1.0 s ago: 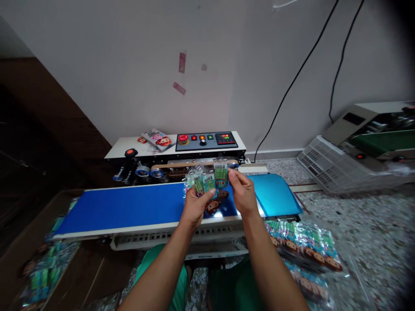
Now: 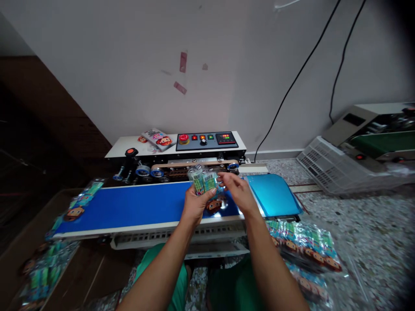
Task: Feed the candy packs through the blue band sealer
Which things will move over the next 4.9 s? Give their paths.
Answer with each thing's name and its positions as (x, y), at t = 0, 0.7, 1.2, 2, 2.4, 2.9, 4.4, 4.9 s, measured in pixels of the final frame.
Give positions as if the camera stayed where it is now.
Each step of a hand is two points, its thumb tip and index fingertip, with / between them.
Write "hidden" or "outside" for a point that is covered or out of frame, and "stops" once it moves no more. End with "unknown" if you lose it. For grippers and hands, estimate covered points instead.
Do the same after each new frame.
green cartoon candy pack: (212, 189) (245, 181) (208, 186) (123, 196) (123, 196) hidden hidden hidden
green cartoon candy pack: hidden (211, 193) (206, 189) (246, 183) (214, 187) (160, 194) hidden hidden
green cartoon candy pack: hidden hidden hidden (205, 185) (208, 186) (246, 178) (196, 239) (196, 239)
left hand: (218, 190)/(211, 182) (218, 188)/(215, 185) (213, 185)/(208, 182) (211, 183)/(211, 185) (214, 184)/(214, 179) (209, 183)/(213, 178) (246, 218)/(245, 209) outside/(310, 296)
right hand: (225, 177)/(219, 174) (251, 173)/(250, 174) (214, 191)/(212, 185) (252, 178)/(250, 180) (224, 184)/(219, 183) (255, 177)/(253, 177) (323, 228)/(316, 226) (334, 254)/(339, 257)

